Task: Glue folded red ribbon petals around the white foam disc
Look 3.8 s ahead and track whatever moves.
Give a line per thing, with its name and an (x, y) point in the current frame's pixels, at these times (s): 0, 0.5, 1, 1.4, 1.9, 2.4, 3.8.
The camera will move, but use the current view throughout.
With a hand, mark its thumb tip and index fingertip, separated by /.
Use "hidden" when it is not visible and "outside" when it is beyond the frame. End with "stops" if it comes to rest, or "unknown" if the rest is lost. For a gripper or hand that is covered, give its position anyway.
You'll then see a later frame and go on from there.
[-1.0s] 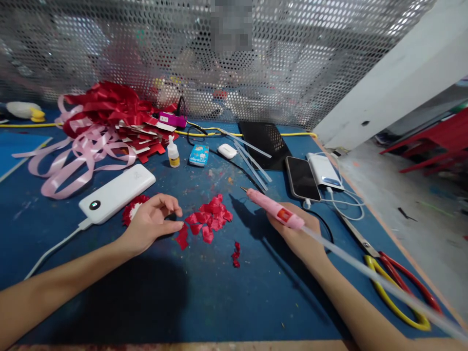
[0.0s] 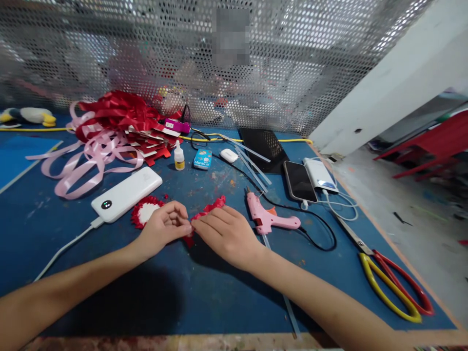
left hand: (192, 227)/(184, 217) (194, 227)/(183, 219) (194, 228)/(184, 221) (193, 227)/(183, 220) (193, 227)/(184, 222) (187, 221)/(187, 223) (191, 216)/(192, 214)
right hand: (198, 227)/(196, 227) (198, 228)/(200, 232) (198, 229)/(202, 235) (199, 229)/(205, 235) (199, 228)/(200, 232) (239, 196)/(236, 206) (279, 222)/(264, 209)

